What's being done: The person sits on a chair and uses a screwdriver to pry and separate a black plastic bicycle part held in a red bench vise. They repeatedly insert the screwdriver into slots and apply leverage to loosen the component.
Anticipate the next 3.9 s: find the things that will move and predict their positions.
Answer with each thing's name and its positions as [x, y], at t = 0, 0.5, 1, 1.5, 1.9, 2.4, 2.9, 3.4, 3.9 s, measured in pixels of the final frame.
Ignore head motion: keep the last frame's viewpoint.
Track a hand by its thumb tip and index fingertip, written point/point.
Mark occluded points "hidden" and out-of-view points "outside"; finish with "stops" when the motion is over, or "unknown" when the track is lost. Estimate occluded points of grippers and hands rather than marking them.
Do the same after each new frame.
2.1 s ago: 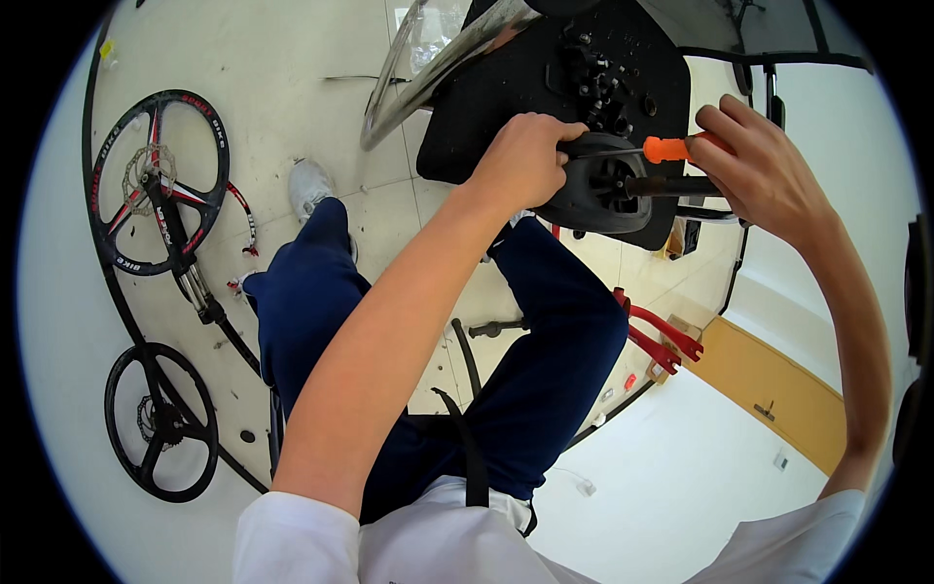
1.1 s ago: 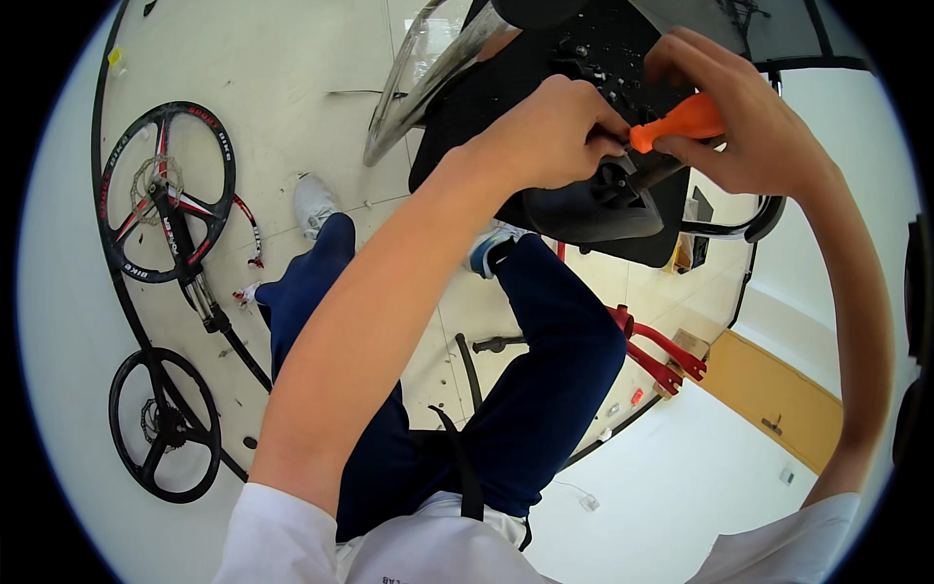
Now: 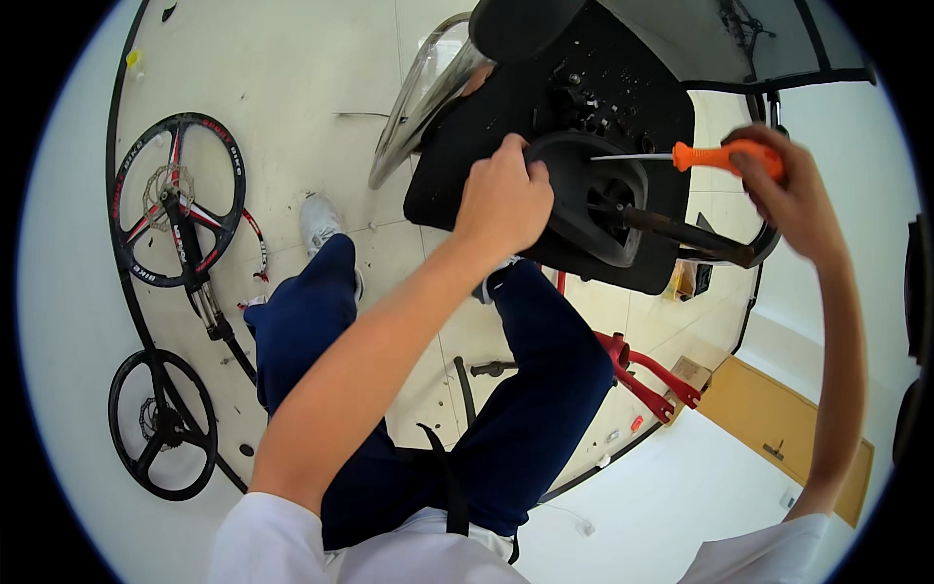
orange-handled screwdriver: [689, 156] [692, 203] [702, 202] [697, 199] [692, 201] [702, 182] [700, 173] [697, 177] [693, 189]
left hand: [539, 163]/[519, 156] [578, 178]/[564, 142] [586, 178]/[572, 140] [580, 181]/[567, 142] stops
right hand: [733, 157]/[731, 150] [738, 214]/[731, 221] [754, 206]/[741, 211] [737, 216]/[733, 209] [735, 238]/[720, 213] [769, 189]/[754, 189] [761, 185]/[758, 168] [748, 223]/[745, 185] [741, 227]/[749, 214]

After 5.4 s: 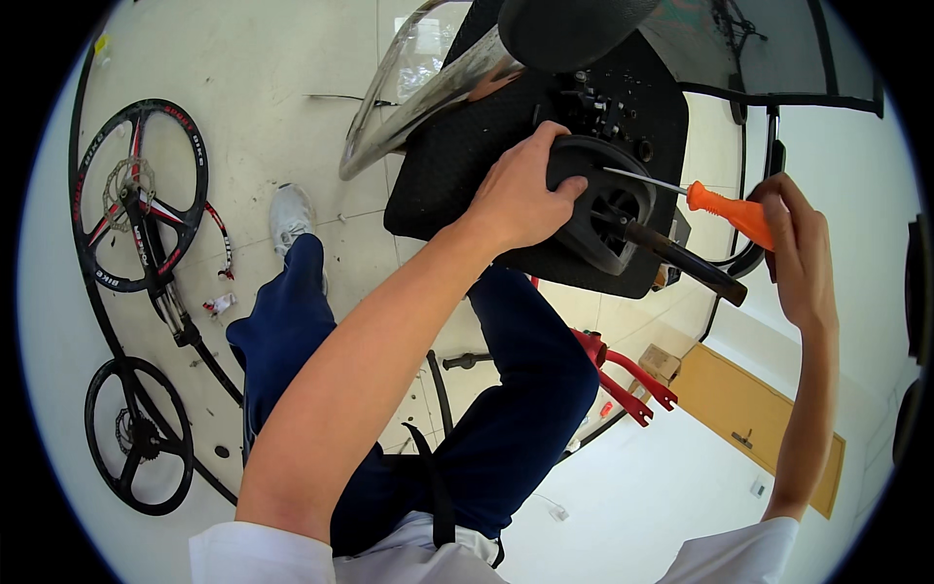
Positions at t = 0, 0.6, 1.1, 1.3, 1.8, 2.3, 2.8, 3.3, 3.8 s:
orange-handled screwdriver: [700, 197] [702, 192] [705, 197] [706, 195] [707, 193] [703, 186] [697, 216] [699, 202] [702, 194]
right hand: [762, 197]/[758, 208] [797, 171]/[751, 175] [747, 257]/[761, 245] [759, 193]/[743, 194] [790, 195]/[754, 183] [761, 247]/[767, 229] [736, 235]/[742, 239] [733, 209]/[735, 213] [736, 215]/[736, 194]

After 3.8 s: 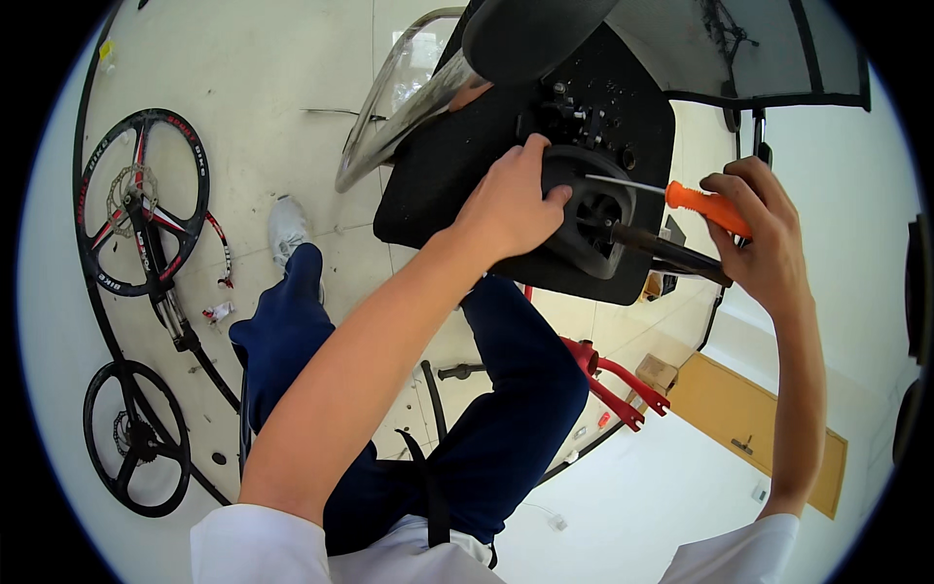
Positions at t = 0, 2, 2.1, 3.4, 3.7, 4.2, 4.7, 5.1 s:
orange-handled screwdriver: [680, 196] [623, 161] [623, 162] [630, 199] [626, 201] [625, 192] [624, 184] [728, 191]
left hand: [561, 189]/[539, 147] [593, 177]/[597, 162] [593, 177]/[596, 161] [539, 198]/[533, 158] [544, 197]/[535, 160] [541, 201]/[531, 167] [544, 196]/[533, 162] [555, 209]/[542, 171]
right hand: [716, 215]/[714, 193] [645, 159]/[646, 154] [643, 158]/[644, 154] [650, 205]/[654, 208] [645, 209]/[649, 208] [635, 197]/[637, 199] [636, 188]/[638, 185] [634, 192]/[635, 186]

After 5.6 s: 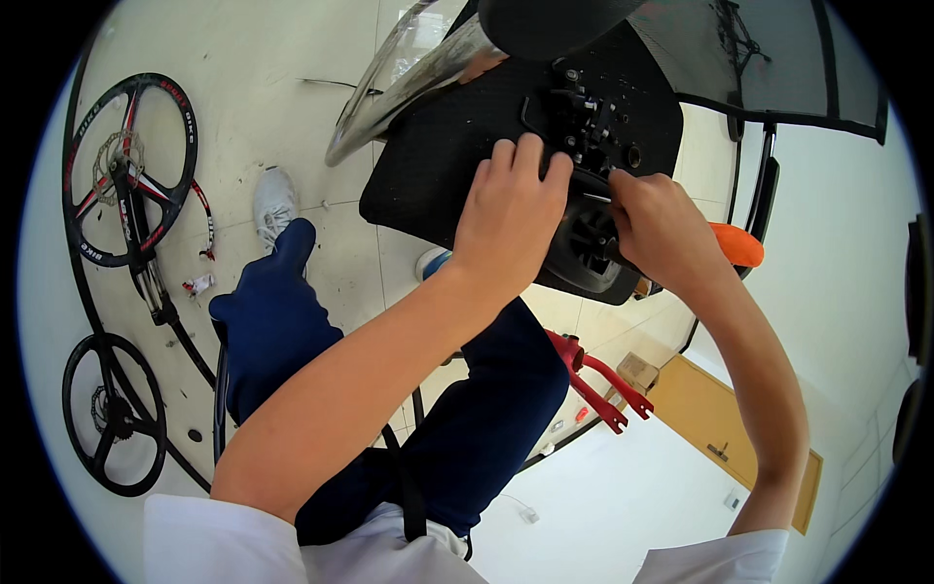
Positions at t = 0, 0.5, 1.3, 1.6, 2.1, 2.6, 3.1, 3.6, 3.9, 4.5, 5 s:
orange-handled screwdriver: [727, 242] [725, 249] [679, 219] [672, 216] [678, 193] [677, 184] [678, 213] [678, 212] [675, 205] [677, 210] [683, 190]
black bicycle saddle with seat post: [587, 234] [587, 235] [599, 226] stops
left hand: [555, 199]/[558, 173] [579, 204]/[587, 189] [585, 194]/[584, 174] [582, 198]/[586, 167] [582, 207]/[578, 161] [585, 205]/[577, 171] [583, 201]/[574, 174] [583, 199]/[574, 175] [579, 191]/[573, 178] [583, 193]/[588, 180] [592, 183]/[593, 175]
right hand: [629, 217]/[625, 204] [627, 216]/[617, 195] [708, 226]/[726, 229] [715, 234]/[728, 228] [732, 184]/[740, 185] [760, 153]/[739, 175] [745, 188]/[728, 193] [705, 230]/[708, 216] [704, 224]/[710, 214] [714, 231]/[706, 222] [752, 198]/[752, 195]

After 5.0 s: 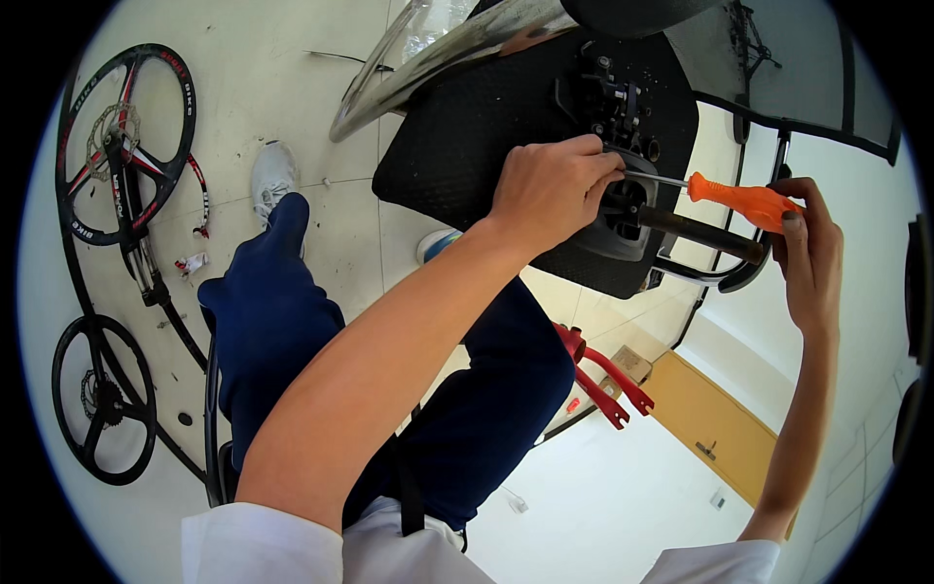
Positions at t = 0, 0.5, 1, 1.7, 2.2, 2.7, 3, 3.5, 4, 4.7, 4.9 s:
orange-handled screwdriver: [703, 188] [703, 188] [705, 183] [708, 166] [702, 139] [696, 147] [694, 160] [685, 225] [650, 236] [713, 240] [689, 243]
black bicycle saddle with seat post: [616, 212] [619, 211] [622, 206] [620, 208] [614, 203] [614, 204] [611, 201] [614, 206] [603, 206] [653, 220] [659, 221]
left hand: [613, 174]/[613, 166] [614, 178]/[622, 166] [618, 174]/[614, 161] [666, 149]/[674, 133] [650, 158]/[658, 143] [646, 156]/[617, 129] [583, 216]/[513, 203] [590, 120]/[576, 101] [591, 126]/[562, 116] [640, 173]/[615, 141] [644, 182]/[620, 148]
right hand: [772, 203]/[770, 200] [768, 228]/[773, 214] [775, 175]/[770, 162] [767, 193]/[763, 148] [759, 129]/[741, 103] [738, 150]/[742, 114] [735, 174]/[743, 136] [747, 272]/[741, 232] [657, 272]/[663, 257] [689, 217]/[693, 200] [679, 216]/[683, 196]

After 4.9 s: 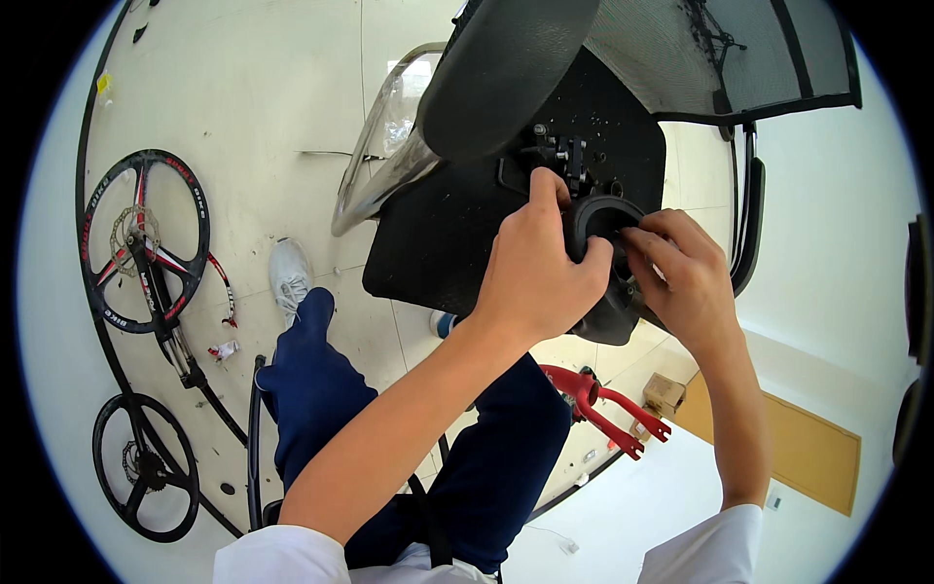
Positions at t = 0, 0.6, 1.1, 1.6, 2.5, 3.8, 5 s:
orange-handled screwdriver: [653, 277] [612, 291] [588, 298] [691, 377] [576, 379] [586, 382] [573, 389]
black bicycle saddle with seat post: [610, 269] [593, 264] [572, 265] [585, 262] [579, 259] [577, 264] [574, 270]
left hand: [589, 237]/[561, 212] [564, 220]/[550, 199] [545, 188]/[554, 185] [562, 186]/[569, 174] [560, 196]/[555, 182] [561, 200]/[546, 185] [563, 211]/[551, 199]
right hand: [636, 256]/[632, 237] [696, 218]/[695, 202] [590, 296]/[596, 290] [693, 411]/[699, 394] [600, 413]/[592, 402] [613, 410]/[601, 410] [596, 413]/[590, 422]

